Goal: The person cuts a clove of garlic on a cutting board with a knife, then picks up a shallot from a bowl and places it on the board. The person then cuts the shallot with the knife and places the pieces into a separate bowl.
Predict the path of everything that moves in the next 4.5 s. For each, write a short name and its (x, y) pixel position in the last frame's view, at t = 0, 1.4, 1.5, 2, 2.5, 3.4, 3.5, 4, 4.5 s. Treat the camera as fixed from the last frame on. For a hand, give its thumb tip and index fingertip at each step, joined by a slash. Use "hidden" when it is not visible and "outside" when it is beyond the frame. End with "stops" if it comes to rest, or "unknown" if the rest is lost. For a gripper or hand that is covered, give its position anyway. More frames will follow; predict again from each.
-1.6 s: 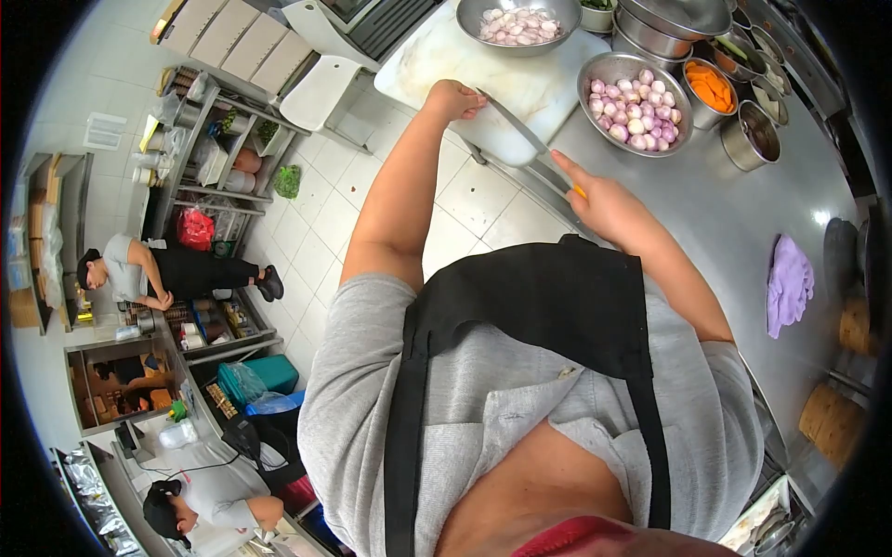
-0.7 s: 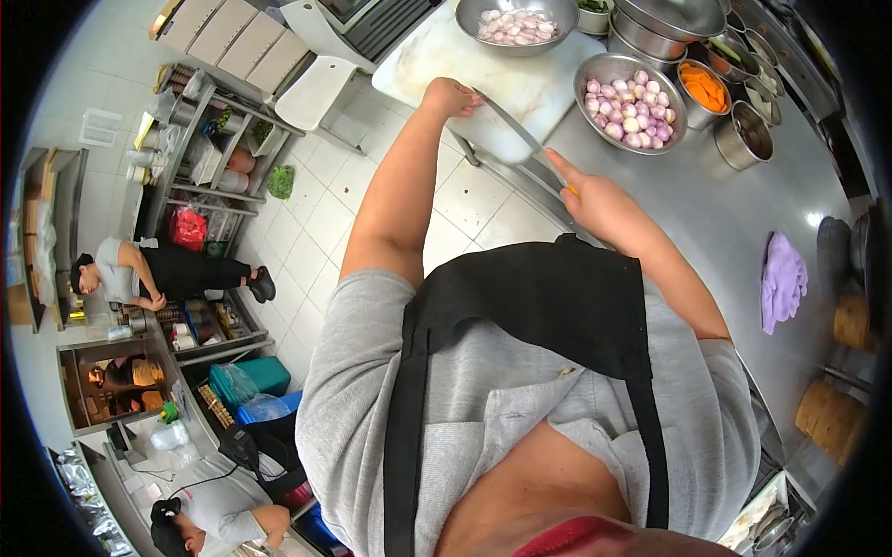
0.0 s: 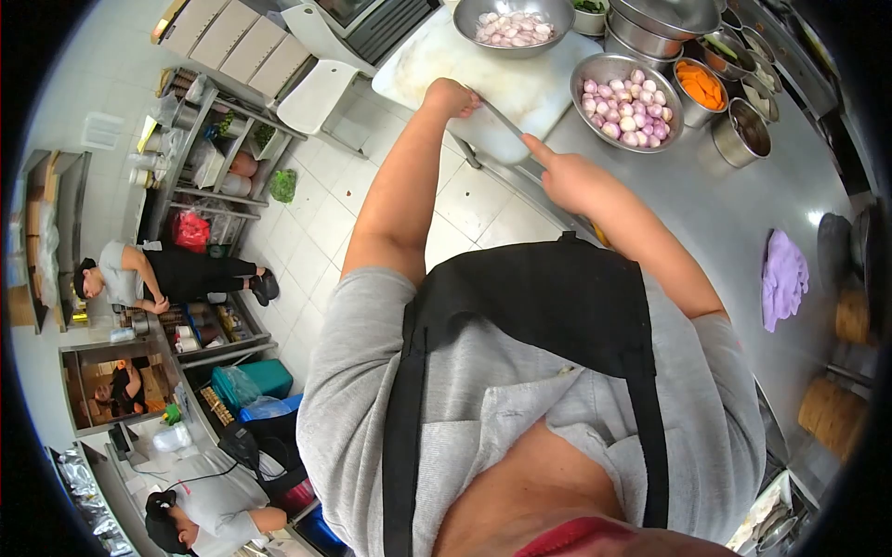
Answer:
chef's knife with yellow handle: (524, 139) (537, 149) (538, 149) (535, 149) (533, 142) (547, 161) (548, 161) (540, 161) (562, 167)
right hand: (551, 171)/(532, 132) (567, 183)/(550, 142) (568, 184)/(550, 143) (564, 185)/(547, 144) (558, 167)/(542, 128) (567, 174)/(557, 148) (566, 173)/(556, 147) (560, 172)/(549, 149) (580, 181)/(569, 155)

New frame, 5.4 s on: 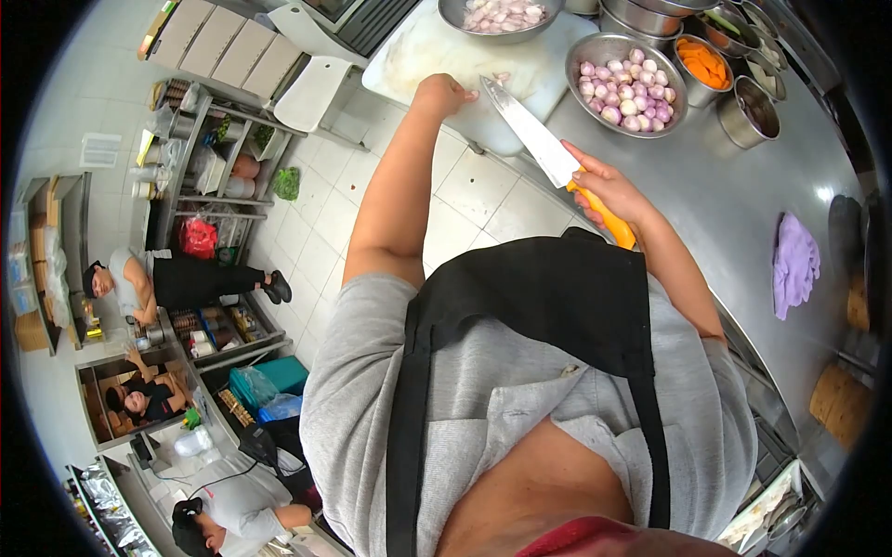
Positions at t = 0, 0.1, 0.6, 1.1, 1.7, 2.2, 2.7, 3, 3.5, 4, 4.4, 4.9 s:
chef's knife with yellow handle: (553, 157) (550, 157) (545, 153) (535, 152) (557, 173) (574, 151) (548, 151) (568, 139) (482, 149) (525, 70) (687, 126) (736, 141)
small peeled clove: (472, 93) (472, 93) (470, 93) (470, 94) (475, 95) (473, 95) (476, 92) (474, 93) (460, 86) outside hidden hidden
left hand: (480, 95)/(456, 97) (481, 94)/(457, 98) (478, 94)/(445, 94) (480, 94)/(446, 97) (476, 93)/(450, 93) (437, 74)/(436, 66) (468, 85)/(475, 76) (441, 70)/(442, 66) (460, 68)/(442, 60) outside outside (622, 46)/(635, 39)
right hand: (576, 173)/(562, 145) (576, 172)/(561, 145) (570, 165)/(557, 142) (558, 163)/(543, 141) (582, 183)/(566, 156) (588, 170)/(578, 134) (590, 182)/(569, 146) (582, 162)/(580, 133) (494, 153)/(492, 128) (546, 93)/(537, 56) (699, 168)/(700, 122) (742, 183)/(748, 141)

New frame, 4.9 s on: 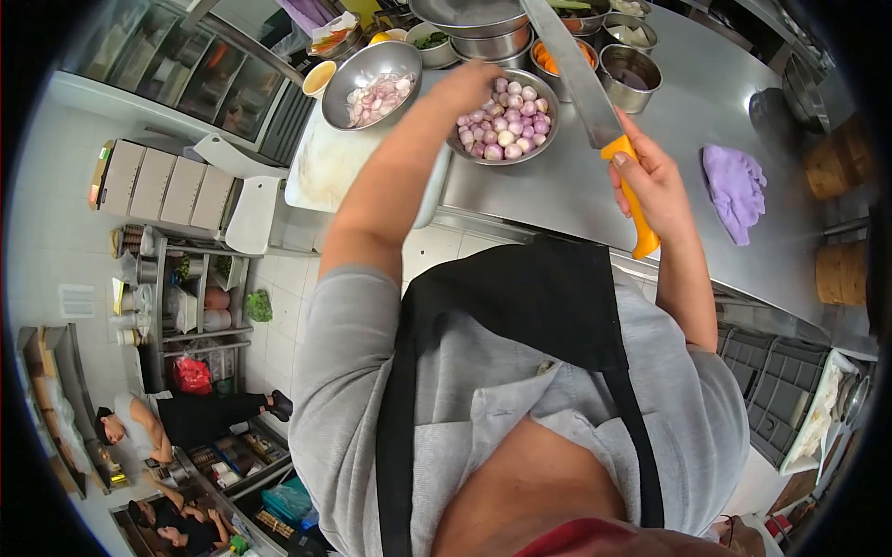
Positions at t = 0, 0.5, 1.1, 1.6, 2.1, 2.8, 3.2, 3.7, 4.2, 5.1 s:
chef's knife with yellow handle: (596, 118) (544, 141) (432, 210) (423, 205) (428, 206) (412, 203) (438, 210) (428, 207) stops
peeled purple shallot: hidden (426, 100) (362, 185) stops
left hand: (483, 82)/(493, 69) (428, 101)/(422, 92) (361, 179)/(355, 180) (366, 180)/(364, 183) stops
right hand: (618, 155)/(611, 111) (573, 175)/(553, 144) (455, 224)/(447, 202) (445, 219)/(433, 195) (470, 229)/(441, 202) (446, 216)/(418, 194) (481, 232)/(450, 204) (465, 225)/(435, 199) (467, 225)/(437, 199) (470, 230)/(442, 203)

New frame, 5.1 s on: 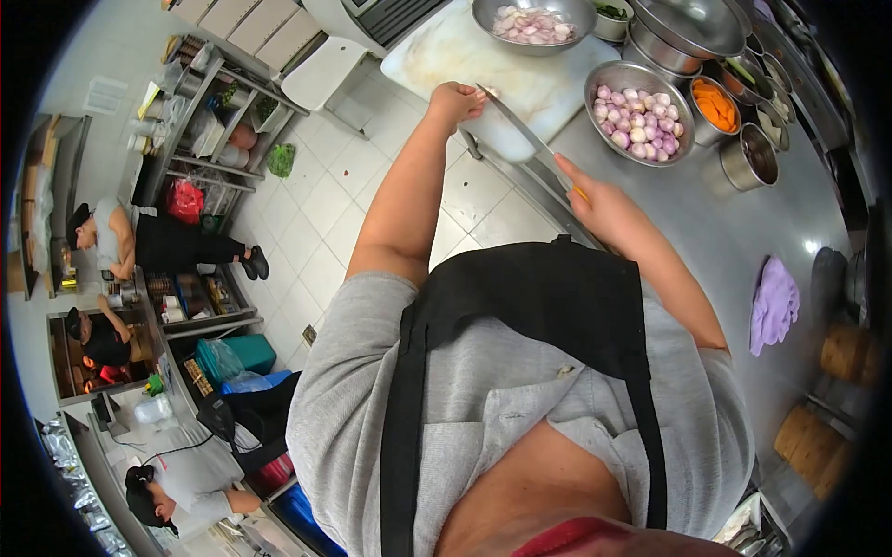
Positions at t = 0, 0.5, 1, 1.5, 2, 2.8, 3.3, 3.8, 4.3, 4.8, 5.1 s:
chef's knife with yellow handle: (546, 153) (549, 156) (546, 154) (547, 156) (549, 157) (550, 153) (554, 161) (537, 146) (550, 142) (541, 144) (528, 130)
right hand: (574, 194)/(560, 154) (575, 194)/(562, 156) (576, 195)/(561, 155) (572, 191)/(558, 150) (576, 197)/(563, 156) (578, 191)/(562, 152) (580, 198)/(566, 157) (562, 177)/(547, 140) (570, 169)/(560, 134) (563, 175)/(553, 140) (552, 155)/(536, 121)

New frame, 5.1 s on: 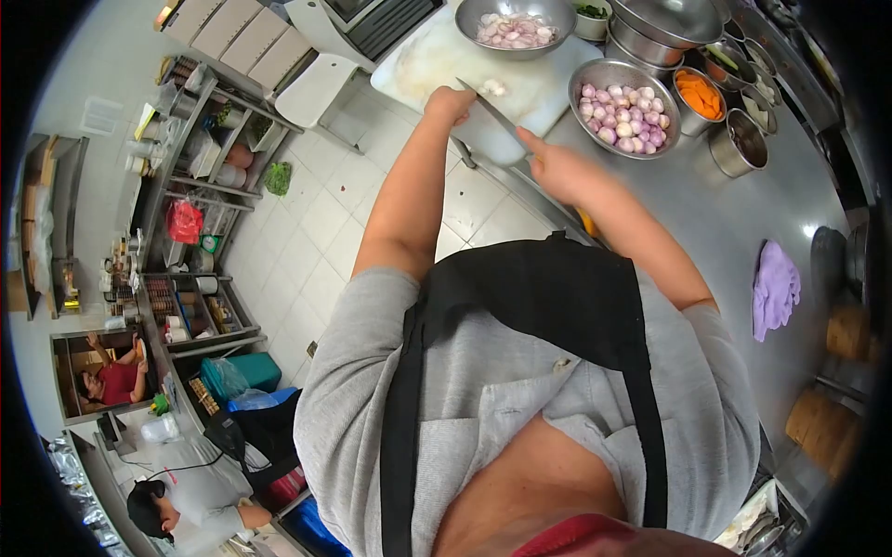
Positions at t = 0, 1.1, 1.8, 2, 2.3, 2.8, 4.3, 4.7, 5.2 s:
chef's knife with yellow handle: (516, 132) (544, 161) (541, 162) (537, 155) (527, 159) (525, 157) (511, 145) (521, 154) (509, 144)
right hand: (541, 156)/(523, 124) (564, 175)/(554, 151) (557, 182)/(550, 153) (553, 178)/(546, 145) (547, 183)/(536, 149) (549, 184)/(535, 149) (539, 177)/(523, 139) (551, 189)/(536, 147) (535, 173)/(519, 136)

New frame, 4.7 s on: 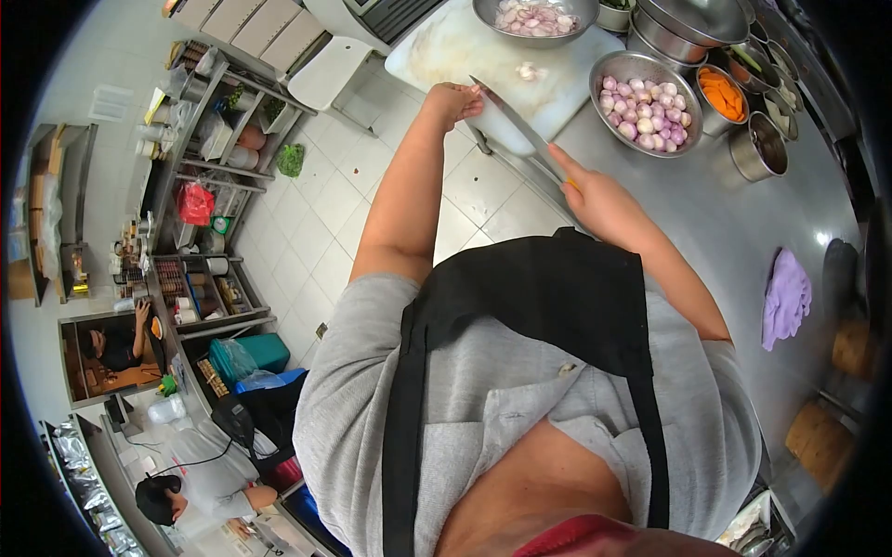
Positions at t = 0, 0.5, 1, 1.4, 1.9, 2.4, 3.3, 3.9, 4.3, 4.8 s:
chef's knife with yellow handle: (539, 146) (527, 135) (546, 132) (556, 134) (554, 151) (552, 153) (539, 153) (537, 157) (541, 163) (551, 159)
left hand: (480, 83)/(477, 90) (482, 83)/(478, 89) (478, 87)/(477, 90) (476, 84)/(471, 75) (485, 90)/(473, 85) (486, 98)/(471, 89) (487, 99)/(462, 88) (483, 99)/(460, 88) (479, 99)/(458, 84) (486, 101)/(482, 83)
right hand: (569, 183)/(555, 139) (553, 166)/(538, 127) (572, 164)/(561, 125) (575, 160)/(564, 123) (577, 166)/(565, 142) (576, 168)/(564, 144) (559, 163)/(549, 143) (557, 170)/(545, 148) (559, 174)/(549, 147) (568, 170)/(558, 140)

